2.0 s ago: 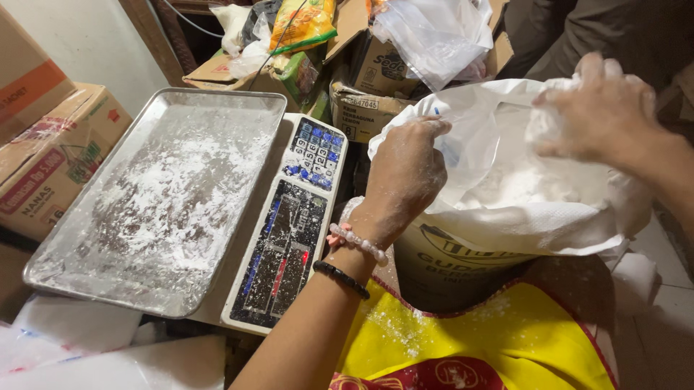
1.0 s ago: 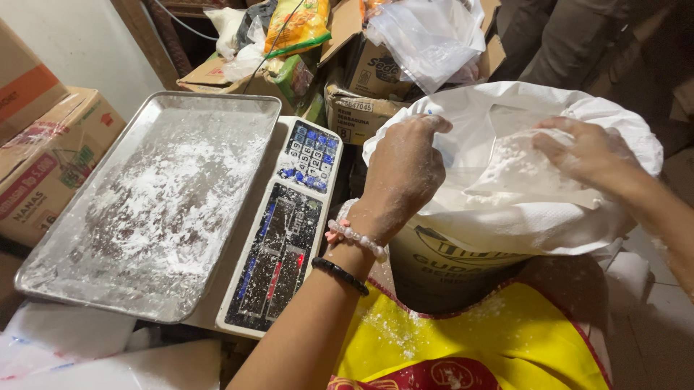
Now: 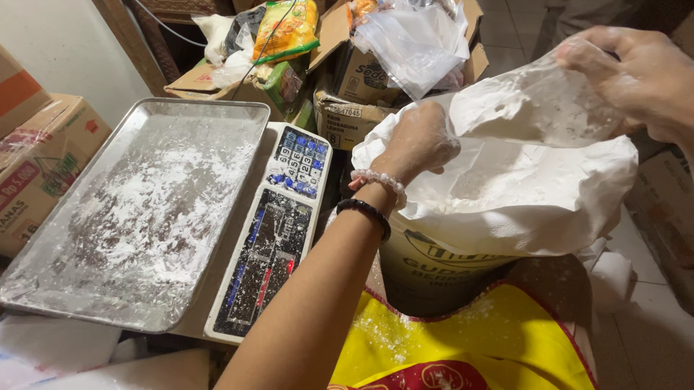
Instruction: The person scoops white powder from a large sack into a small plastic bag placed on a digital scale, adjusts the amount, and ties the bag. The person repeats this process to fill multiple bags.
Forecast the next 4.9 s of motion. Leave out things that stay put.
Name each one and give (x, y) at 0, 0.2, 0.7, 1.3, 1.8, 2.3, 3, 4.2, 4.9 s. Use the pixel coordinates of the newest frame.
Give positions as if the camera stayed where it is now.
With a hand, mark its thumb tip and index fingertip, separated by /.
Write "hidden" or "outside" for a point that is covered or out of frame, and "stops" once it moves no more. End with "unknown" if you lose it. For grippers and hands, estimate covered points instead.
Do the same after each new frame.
small clear plastic bag: (445, 168) (438, 180) (435, 184) (434, 182) (431, 181) (426, 181) (434, 143) (427, 175) (424, 179)
large clear plastic scoop: (526, 106) (513, 107) (481, 109) (479, 99) (484, 86) (499, 149) (491, 182) (473, 106) (456, 106)
left hand: (439, 138)/(439, 141) (441, 141)/(440, 146) (454, 142)/(448, 140) (457, 134)/(458, 120) (442, 143)/(439, 126) (422, 141)/(419, 148) (420, 135)/(409, 131) (424, 140)/(418, 138) (433, 135)/(420, 136)
right hand: (563, 53)/(556, 60) (529, 65)/(541, 64) (473, 73)/(495, 45) (470, 68)/(495, 29) (481, 55)/(505, 22) (497, 135)/(515, 102) (500, 168)/(486, 155) (470, 71)/(490, 50) (440, 76)/(459, 35)

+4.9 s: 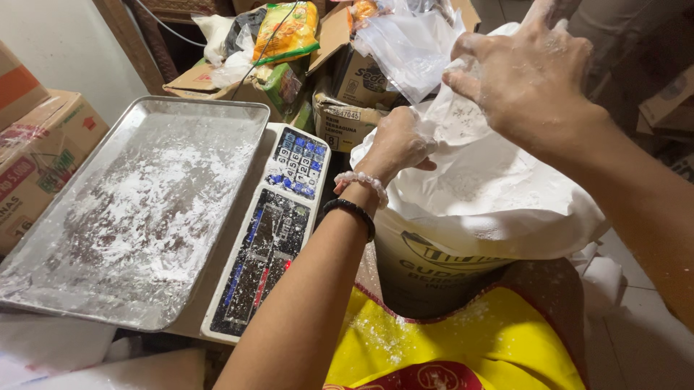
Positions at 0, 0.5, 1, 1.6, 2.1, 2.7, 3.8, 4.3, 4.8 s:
small clear plastic bag: (425, 182) (422, 180) (432, 165) (428, 170) (434, 161) (436, 154) (157, 116) (108, 190) (100, 186)
large clear plastic scoop: (461, 110) (478, 99) (487, 193) stops
left hand: (435, 139)/(422, 140) (426, 144)/(420, 144) (424, 145)/(421, 132) (404, 160)/(390, 149) (422, 119)/(416, 126) (439, 98)/(442, 93) (27, 37)/(64, 39) outside/(20, 145) outside
right hand: (445, 81)/(464, 42) (484, 60)/(507, 30) (466, 161)/(478, 155) (448, 149)/(446, 154) (466, 104)/(464, 114) (469, 83)/(476, 90) (116, 4)/outside (68, 113)/(41, 131) (72, 101)/(10, 102)

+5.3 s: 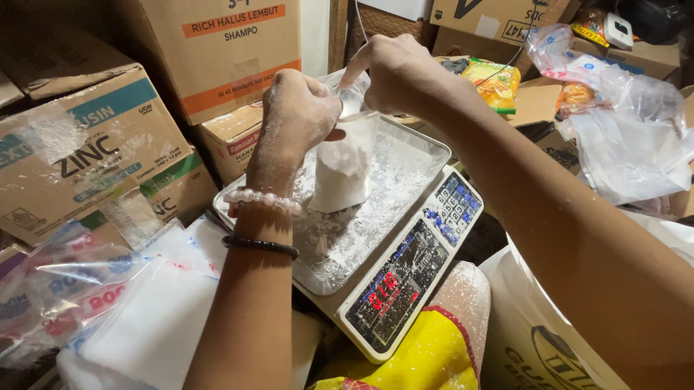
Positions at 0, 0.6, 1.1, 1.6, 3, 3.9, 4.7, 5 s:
small clear plastic bag: (344, 157) (345, 145) (351, 137) stops
blue plastic spoon: (587, 271) (587, 271) (587, 271) (587, 271) (599, 271) (608, 271) (633, 249) (566, 204)
left hand: (338, 104)/(340, 108) (324, 77)/(325, 69) (404, 158)/(413, 152) (545, 275)/(543, 252) (582, 295)/(578, 281) (575, 279)/(574, 271) (509, 202)/(515, 198) (449, 177)/(455, 168)
right hand: (370, 109)/(341, 86) (358, 78)/(358, 67) (434, 117)/(428, 108) (565, 236)/(578, 235) (647, 276)/(645, 277) (651, 298)/(646, 298) outside/(687, 281) (624, 220)/(615, 234)

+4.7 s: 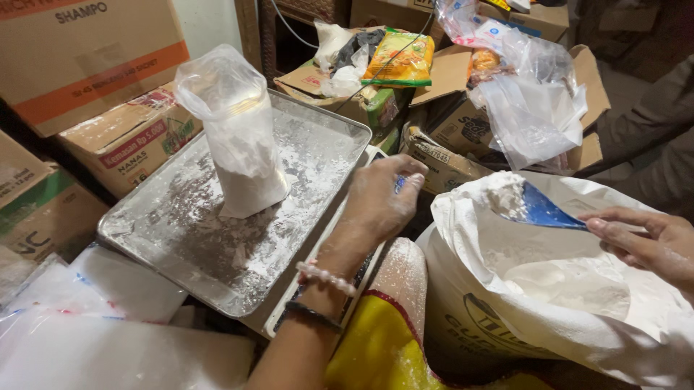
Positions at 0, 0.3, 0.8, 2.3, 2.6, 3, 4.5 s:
small clear plastic bag: (236, 135) (236, 135) (236, 135) (230, 148) stops
blue plastic spoon: (537, 208) (469, 178) (340, 128) (217, 57) (180, 49) (131, 27) (176, 41)
left hand: (418, 182)/(425, 176) (351, 164)/(359, 153) (212, 129)/(223, 139) (170, 95)/(143, 66) (161, 83)/(134, 56) (149, 72)/(127, 62) (103, 78)/(148, 100)
right hand: (590, 225)/(583, 229) (525, 183)/(520, 197) (425, 122)/(419, 132) (282, 3)/outside outside outside (279, 2)/outside

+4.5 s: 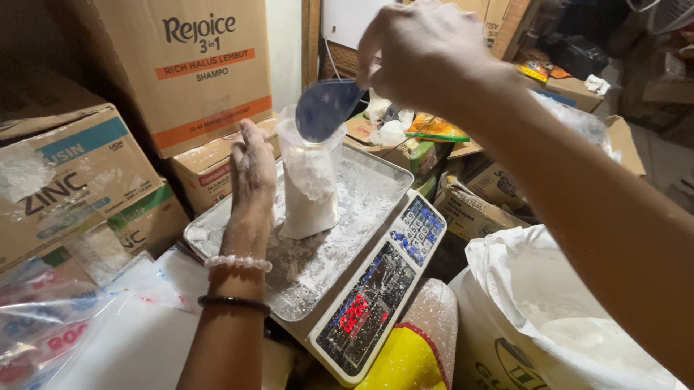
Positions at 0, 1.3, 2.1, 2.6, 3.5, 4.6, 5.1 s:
blue plastic spoon: (327, 106) (351, 108) (357, 110) (341, 124) (319, 147) (337, 116) (341, 112)
left hand: (242, 122)/(258, 138) (250, 114)/(282, 141) (253, 105)/(276, 124) (249, 125)/(279, 135) (253, 131)/(281, 139) (234, 103)/(271, 123) (235, 98)/(271, 116)
right hand: (376, 81)/(371, 76) (407, 93)/(414, 92) (412, 97)/(416, 97) (381, 104)/(388, 101) (347, 127)/(350, 137) (397, 106)/(402, 109) (399, 103)/(407, 105)

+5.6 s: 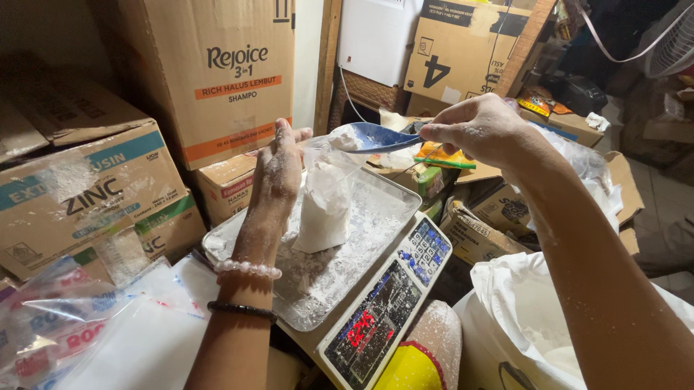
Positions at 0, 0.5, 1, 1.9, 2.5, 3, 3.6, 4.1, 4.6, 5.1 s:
small clear plastic bag: (325, 197) (328, 199) (325, 199) (326, 199) (328, 197) (336, 199) (362, 204) stops
blue plastic spoon: (371, 138) (371, 132) (370, 136) (369, 138) (377, 134) (392, 138) (430, 163) (474, 196) (537, 249) (605, 325)
left hand: (277, 120)/(309, 134) (298, 109)/(319, 142) (301, 112)/(320, 149) (299, 103)/(297, 140) (302, 97)/(313, 127) (325, 95)/(334, 124) (376, 114)/(376, 142) (426, 141)/(424, 168) (498, 191)/(492, 214) (544, 258)/(532, 283)
right hand: (421, 133)/(427, 134) (419, 127)/(424, 124) (414, 133)/(422, 127) (409, 135)/(418, 128) (424, 129)/(432, 125) (450, 138)/(455, 139) (495, 172)/(497, 173) (537, 211)/(537, 210) (604, 272)/(601, 278) (665, 356)/(663, 354)

